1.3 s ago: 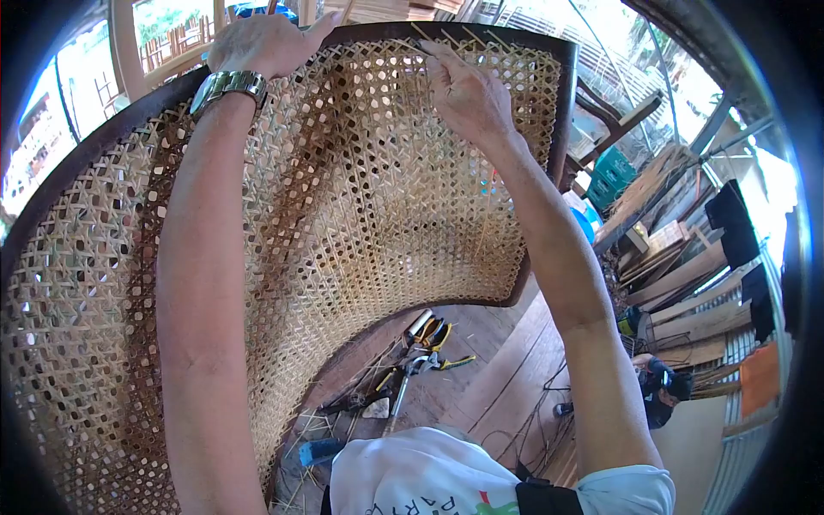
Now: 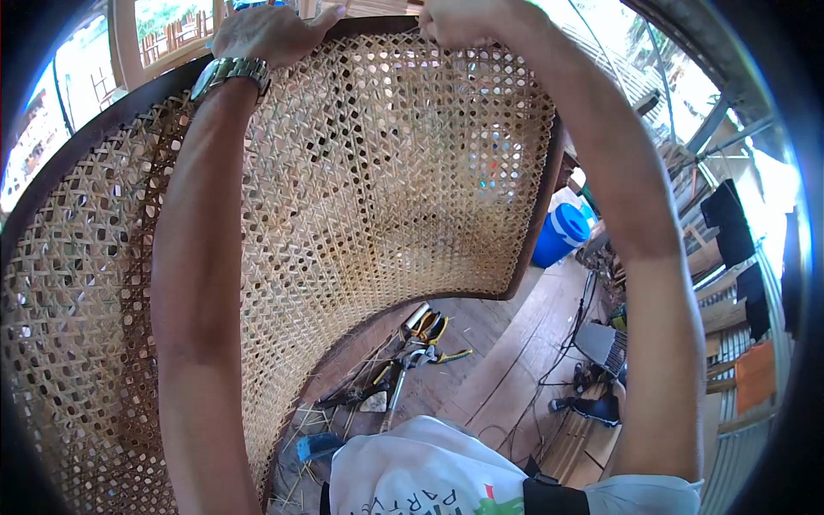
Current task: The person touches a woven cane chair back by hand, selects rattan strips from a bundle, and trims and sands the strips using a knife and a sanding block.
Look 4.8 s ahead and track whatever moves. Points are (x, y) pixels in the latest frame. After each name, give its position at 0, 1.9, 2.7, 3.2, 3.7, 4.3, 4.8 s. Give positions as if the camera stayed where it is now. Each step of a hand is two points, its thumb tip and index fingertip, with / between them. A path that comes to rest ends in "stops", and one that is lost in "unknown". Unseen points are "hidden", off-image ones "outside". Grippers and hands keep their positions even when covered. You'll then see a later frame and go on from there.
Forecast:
small metal knife: hidden hidden (413, 394) (332, 441) (346, 438) (466, 403) (494, 407)
thin rattan strip: hidden hidden (426, 393) (404, 408) (438, 413) (495, 397) (514, 399)
left hand: (312, 25)/(250, 60) (313, 38)/(278, 28) (406, 401)/(402, 400) (321, 433)/(327, 434) (340, 429)/(341, 431) (469, 404)/(464, 404) (498, 408)/(495, 410)
right hand: (442, 45)/(440, 37) (374, 361)/(382, 349) (407, 401)/(400, 397) (446, 392)/(445, 388) (486, 398)/(486, 398) (493, 391)/(489, 379) (505, 403)/(501, 405)

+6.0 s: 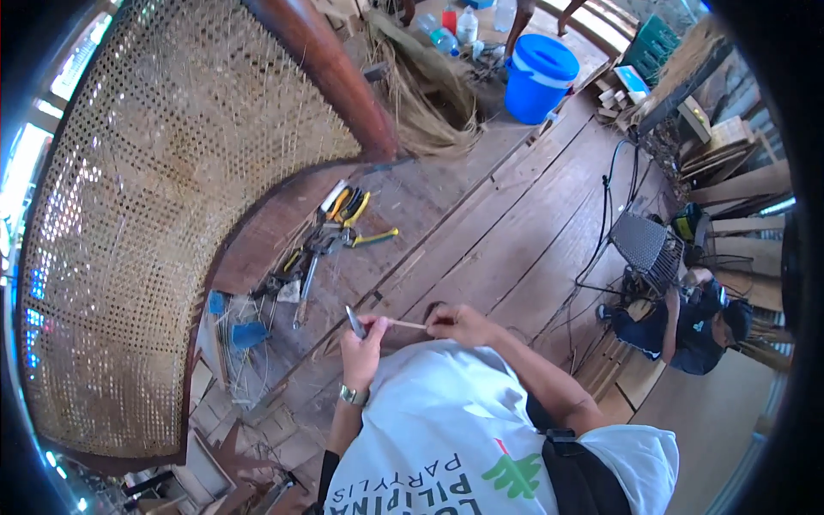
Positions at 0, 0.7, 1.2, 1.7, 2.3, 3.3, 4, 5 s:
small metal knife: (355, 323) (236, 313) (203, 323) (250, 340) (248, 326) (216, 343) (208, 336) (222, 350)
thin rattan strip: (407, 324) (362, 287) (312, 283) (292, 325) hidden (253, 318) (244, 318) (263, 336)
left hand: (363, 322)/(362, 324) (236, 295)/(238, 298) (205, 308)/(208, 313) (250, 336)/(251, 339) (254, 323)/(254, 326) (214, 335)/(218, 336) (205, 329)/(211, 333) (218, 346)/(222, 348)
right hand: (408, 334)/(406, 332) (466, 286)/(464, 286) (410, 265)/(409, 262) (120, 391)/(93, 341) (242, 313)/(243, 292) (298, 189)/(331, 154) (261, 159)/(299, 91) (186, 89)/(228, 15)

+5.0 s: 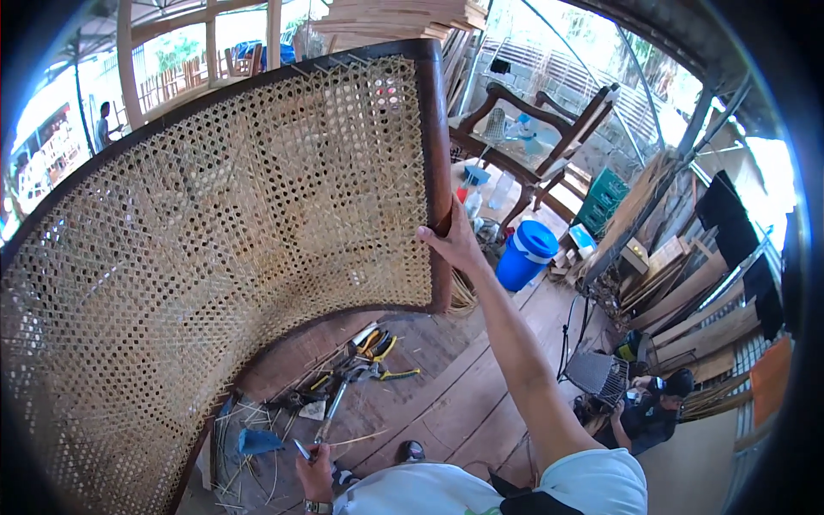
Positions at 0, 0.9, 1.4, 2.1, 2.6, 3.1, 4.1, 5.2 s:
small metal knife: (303, 452) (226, 464) hidden (87, 490) (95, 483) outside outside outside
thin rattan strip: (354, 440) (250, 454) hidden hidden hidden hidden outside outside
left hand: (301, 448)/(300, 451) (235, 480)/(234, 483) unknown
right hand: (395, 233)/(425, 192) (377, 149)/(403, 132) (316, 149)/(378, 126) (351, 159)/(393, 135) (259, 182)/(295, 155) (386, 327)/(403, 305) outside outside

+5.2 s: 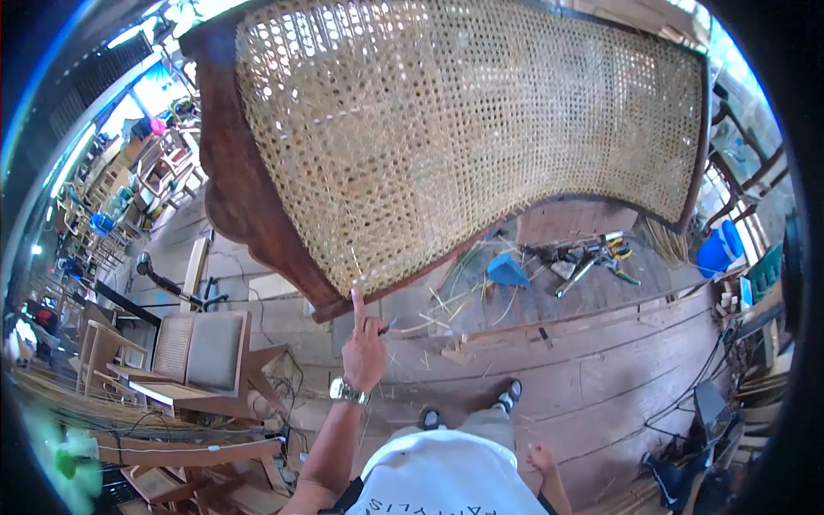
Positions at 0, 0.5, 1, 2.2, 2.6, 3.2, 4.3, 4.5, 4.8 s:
small metal knife: (382, 331) (384, 331) (382, 334) (522, 358) (540, 284) hidden (652, 284) (661, 278) (660, 274)
thin rattan strip: (412, 330) (413, 335) (411, 343) (551, 358) (593, 312) (578, 230) hidden hidden hidden
left hand: (353, 336)/(358, 331) (352, 342)/(356, 335) (345, 346)/(349, 340) (522, 358)/(514, 361) (545, 285)/(540, 289) (542, 228)/(535, 230) (650, 273)/(645, 282) (661, 270)/(656, 277) (660, 267)/(655, 273)
right hand: (505, 447)/(506, 452) (498, 458)/(496, 466) (492, 475)/(487, 476) (551, 415)/(551, 416) (614, 336)/(612, 336) (632, 271)/(634, 266) (683, 243)/(685, 237) (686, 247)/(688, 240) (690, 251)/(688, 246)

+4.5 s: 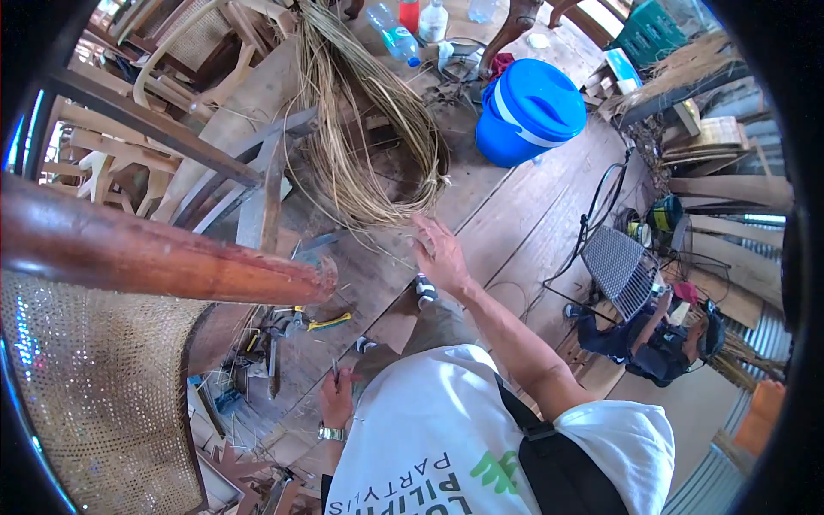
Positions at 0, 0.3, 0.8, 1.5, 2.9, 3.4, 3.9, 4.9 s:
small metal knife: (335, 373) (333, 364) (345, 355) (389, 250) (363, 131) (373, 132) (383, 141) (406, 169)
looped bundle of rattan strips: (363, 122) (363, 122) (363, 122) (368, 123) (378, 112) stops
left hand: (323, 372)/(326, 373) (321, 362)/(322, 366) (336, 355)/(335, 360) (387, 253)/(386, 255) (366, 125)/(366, 131) (374, 124)/(376, 133) (376, 148)/(368, 153) (405, 170)/(415, 174)
right hand: (391, 245)/(392, 220) (407, 247)/(405, 227) (401, 226)/(409, 196) (404, 173)/(401, 178) (421, 160)/(415, 166) (425, 157)/(418, 163) stops

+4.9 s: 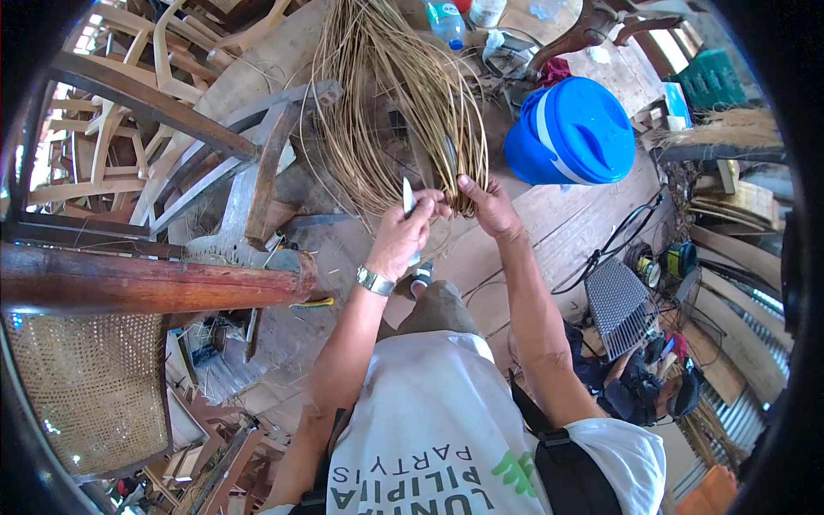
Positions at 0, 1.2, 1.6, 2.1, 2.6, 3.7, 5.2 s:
small metal knife: (408, 198) (404, 214) (385, 221) (316, 170) (351, 176) (340, 191) (329, 194)
looped bundle of rattan strips: (397, 109) (398, 114) (394, 114) (378, 103) (377, 100) (392, 108) (388, 114)
left hand: (405, 201)/(417, 204) (397, 213)/(405, 235) (379, 208)/(386, 220) (304, 165)/(306, 169) (340, 174)/(337, 169) (335, 184)/(336, 183) (330, 188)/(333, 186)
right hand: (439, 179)/(429, 184) (440, 179)/(433, 182) (439, 179)/(433, 179) (432, 179)/(426, 178) (429, 174)/(423, 174) (464, 166)/(457, 163) (463, 166)/(455, 165)

